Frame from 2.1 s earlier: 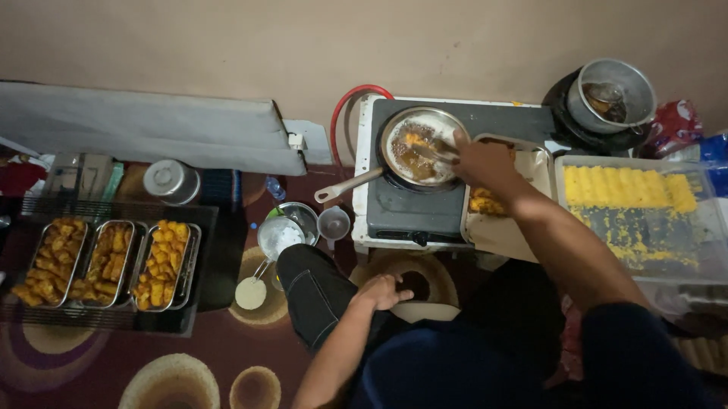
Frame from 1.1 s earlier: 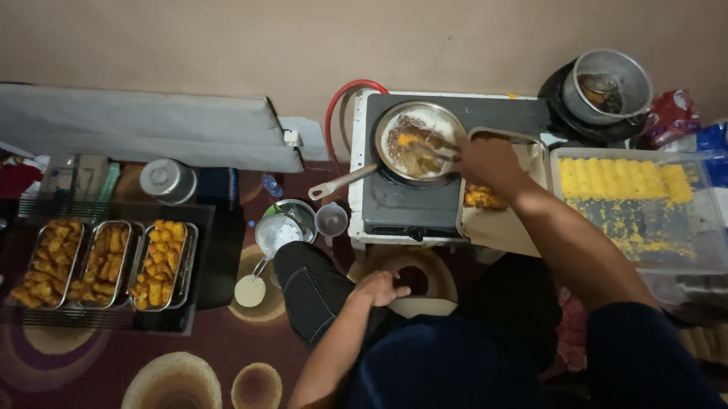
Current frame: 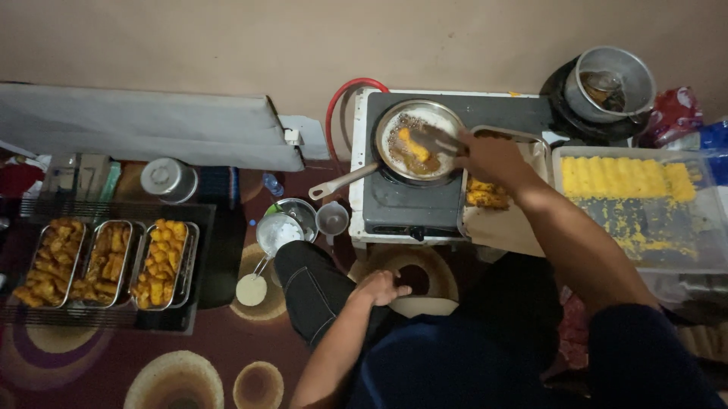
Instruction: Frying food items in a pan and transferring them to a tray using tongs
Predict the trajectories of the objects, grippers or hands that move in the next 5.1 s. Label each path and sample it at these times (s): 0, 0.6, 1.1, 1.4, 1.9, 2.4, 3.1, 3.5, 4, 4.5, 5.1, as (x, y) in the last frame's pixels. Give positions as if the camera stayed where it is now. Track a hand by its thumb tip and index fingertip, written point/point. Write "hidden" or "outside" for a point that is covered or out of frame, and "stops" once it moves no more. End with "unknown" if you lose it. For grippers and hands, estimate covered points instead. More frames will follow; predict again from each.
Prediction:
metal tongs: (448, 145) (444, 153) (447, 147) (467, 131) (444, 146) (466, 142) (447, 150) (459, 141) (478, 131) (450, 145) (465, 143)
right hand: (451, 165)/(459, 133) (445, 174)/(454, 141) (453, 167)/(455, 135) (468, 155)/(482, 116) (459, 164)/(458, 132) (479, 162)/(480, 128) (477, 175)/(461, 147) (473, 160)/(467, 132) (485, 155)/(492, 120) (456, 161)/(459, 134) (474, 165)/(481, 127)

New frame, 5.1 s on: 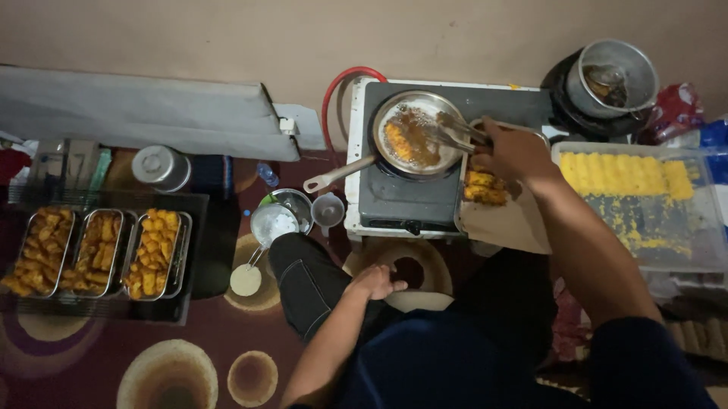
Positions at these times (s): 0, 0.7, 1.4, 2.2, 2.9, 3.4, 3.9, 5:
metal tongs: (464, 136) (433, 157) (455, 148) (443, 151) (443, 151) (443, 145) (490, 133) (547, 208)
yellow breaded roll: (398, 141) (396, 139) (410, 138) (415, 137) (409, 139) stops
right hand: (473, 158)/(481, 120) (433, 170)/(448, 130) (468, 170)/(465, 126) (451, 168)/(453, 126) (449, 168)/(450, 129) (452, 164)/(453, 126) (484, 157)/(515, 126) (520, 233)/(527, 223)

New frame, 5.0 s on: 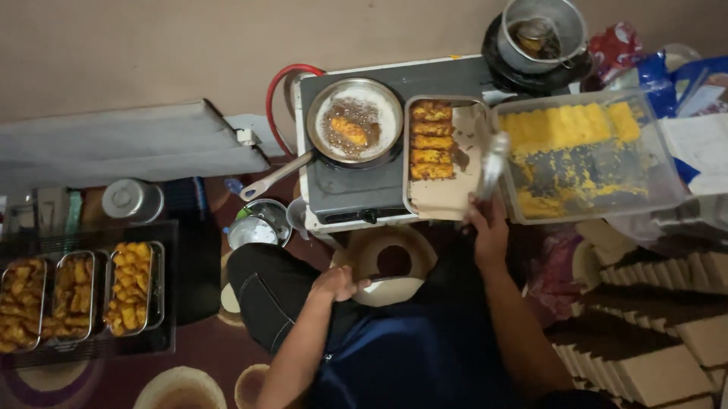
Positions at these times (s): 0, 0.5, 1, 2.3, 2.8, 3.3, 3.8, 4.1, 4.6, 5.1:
metal tongs: (490, 176) (470, 177) (475, 182) (472, 179) (473, 178) stops
left hand: (358, 285)/(348, 277) (356, 285)/(348, 280) (369, 278)/(347, 281) (367, 282)/(356, 274) (357, 284)/(349, 284) (355, 282)/(352, 279) (365, 282)/(348, 283) (362, 286)/(355, 284) (365, 284)/(356, 280) (377, 282)/(361, 276)
right hand: (468, 206)/(476, 195) (458, 213)/(477, 192) (462, 214)/(471, 195) (458, 214)/(463, 205) (459, 209)/(466, 201) (457, 210)/(477, 191) (459, 209)/(476, 192) (460, 210)/(474, 196) (461, 210)/(474, 191) (466, 205)/(468, 197)

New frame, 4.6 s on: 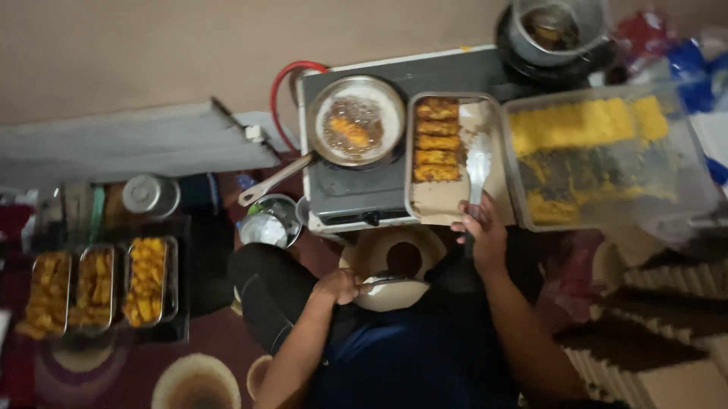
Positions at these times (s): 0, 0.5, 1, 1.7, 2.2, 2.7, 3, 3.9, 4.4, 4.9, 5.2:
right hand: (465, 214)/(480, 194) (471, 209)/(473, 201) (468, 209)/(468, 205) (469, 212)/(487, 177) (475, 217)/(484, 189) (474, 214)/(486, 193) (468, 207)/(478, 195) (469, 207)/(491, 193) (464, 209)/(474, 194) (470, 210)/(483, 190) (470, 212)/(482, 192)

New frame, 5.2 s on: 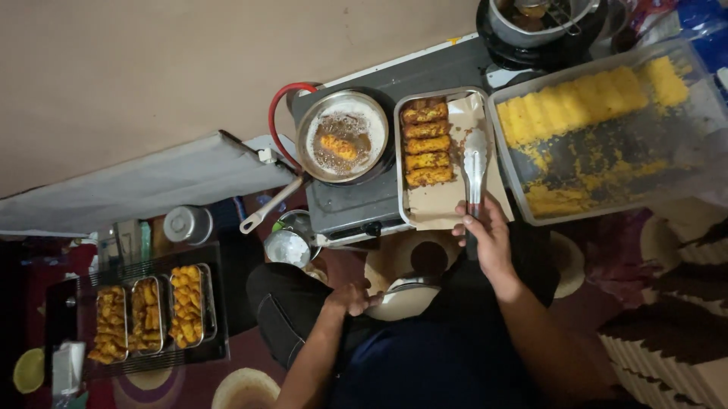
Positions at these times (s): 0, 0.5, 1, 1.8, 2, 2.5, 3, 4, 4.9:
left hand: (374, 297)/(370, 283) (383, 296)/(366, 294) (364, 302)/(366, 289) (371, 302)/(365, 294) (375, 301)/(364, 298) (365, 302)/(373, 293) stops

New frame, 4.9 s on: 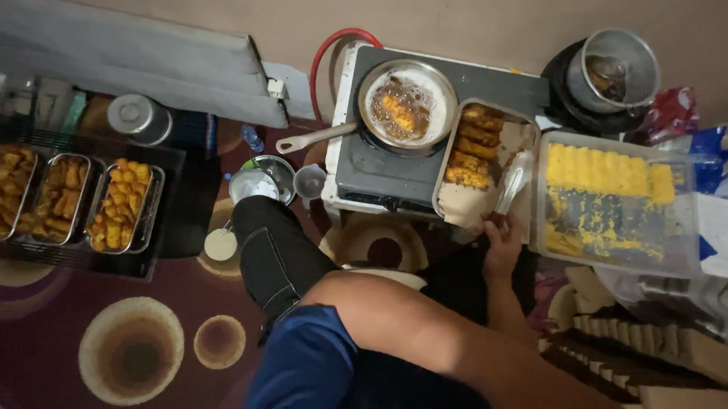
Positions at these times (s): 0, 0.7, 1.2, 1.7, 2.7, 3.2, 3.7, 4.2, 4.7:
metal tongs: (507, 195) (508, 194) (509, 200) (508, 196) (506, 195) (502, 194) (500, 197) (499, 193) (441, 141)
right hand: (487, 222)/(503, 213) (485, 217)/(499, 206) (484, 217)/(492, 210) (492, 220)/(496, 213) (486, 220)/(488, 217) (484, 219)/(486, 215) (480, 217)/(491, 211) (480, 218)/(497, 202) (450, 168)/(456, 132)

